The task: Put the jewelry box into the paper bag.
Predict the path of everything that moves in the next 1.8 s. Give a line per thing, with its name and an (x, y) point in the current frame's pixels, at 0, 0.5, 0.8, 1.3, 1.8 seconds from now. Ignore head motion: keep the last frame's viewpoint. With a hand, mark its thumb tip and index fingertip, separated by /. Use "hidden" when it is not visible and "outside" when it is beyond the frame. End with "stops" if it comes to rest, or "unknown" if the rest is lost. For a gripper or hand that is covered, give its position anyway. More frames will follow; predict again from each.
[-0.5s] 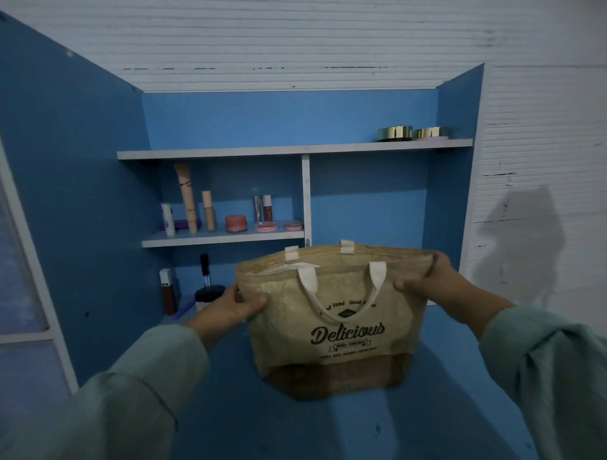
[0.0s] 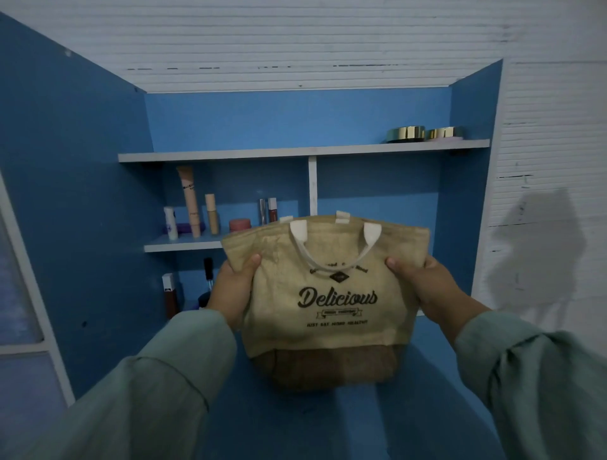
beige and brown tote bag with white handles: (327, 302) (322, 310) (324, 308) (328, 315) (322, 321)
left hand: (258, 252)/(260, 251) (242, 257)/(239, 261) (242, 257)/(240, 261) (247, 260)/(242, 260) (244, 265)/(236, 261)
right hand: (383, 259)/(391, 253) (374, 254)/(380, 255) (380, 252)/(391, 247) (389, 256)/(385, 253) (385, 271)/(386, 264)

